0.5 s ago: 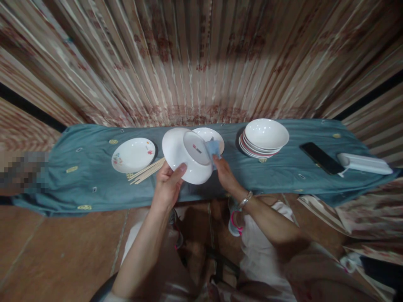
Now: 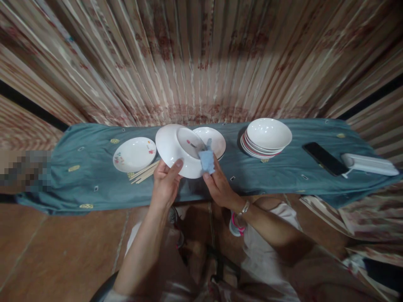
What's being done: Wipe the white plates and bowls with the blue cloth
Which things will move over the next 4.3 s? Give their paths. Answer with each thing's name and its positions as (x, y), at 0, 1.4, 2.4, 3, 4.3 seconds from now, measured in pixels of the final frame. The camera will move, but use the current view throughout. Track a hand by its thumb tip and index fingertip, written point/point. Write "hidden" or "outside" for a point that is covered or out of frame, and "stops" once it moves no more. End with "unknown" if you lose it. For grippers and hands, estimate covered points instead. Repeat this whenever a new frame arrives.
white floral plate: (181, 151) (197, 160) (189, 154) (203, 161) (189, 148)
blue cloth: (207, 159) (207, 149) (201, 161) (209, 149) (206, 153)
left hand: (185, 161)/(179, 146) (201, 175)/(201, 164) (195, 170)/(192, 159) (209, 179)/(208, 170) (201, 170)/(198, 163)
right hand: (205, 175)/(203, 155) (209, 164)/(204, 143) (205, 178)/(197, 156) (212, 164)/(207, 141) (203, 172)/(200, 152)

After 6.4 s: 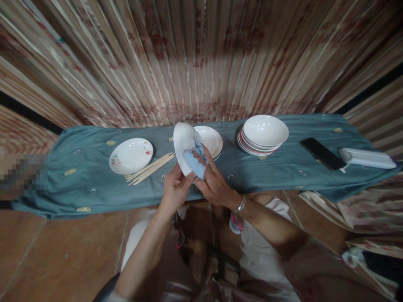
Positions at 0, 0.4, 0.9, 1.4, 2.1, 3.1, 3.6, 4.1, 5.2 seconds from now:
white floral plate: (187, 151) (201, 156) (202, 154) (194, 149) (201, 145) (203, 143) (201, 139) (202, 138) (199, 141)
blue cloth: (196, 161) (212, 140) (215, 145) (205, 173) (208, 179) (208, 171) (206, 172) (206, 173) (182, 180)
left hand: (199, 171)/(198, 165) (210, 180)/(210, 173) (209, 179)/(210, 176) (201, 172)/(204, 158) (204, 169)/(212, 155) (204, 163)/(211, 156) (200, 160)/(205, 159) (200, 161)/(205, 160) (178, 170)/(185, 163)
right hand: (196, 182)/(194, 153) (212, 158)/(208, 137) (217, 147)/(209, 141) (206, 161)/(192, 165) (205, 161)/(195, 167) (214, 148)/(199, 156) (204, 153)/(196, 161) (201, 160)/(199, 169) (177, 177)/(182, 187)

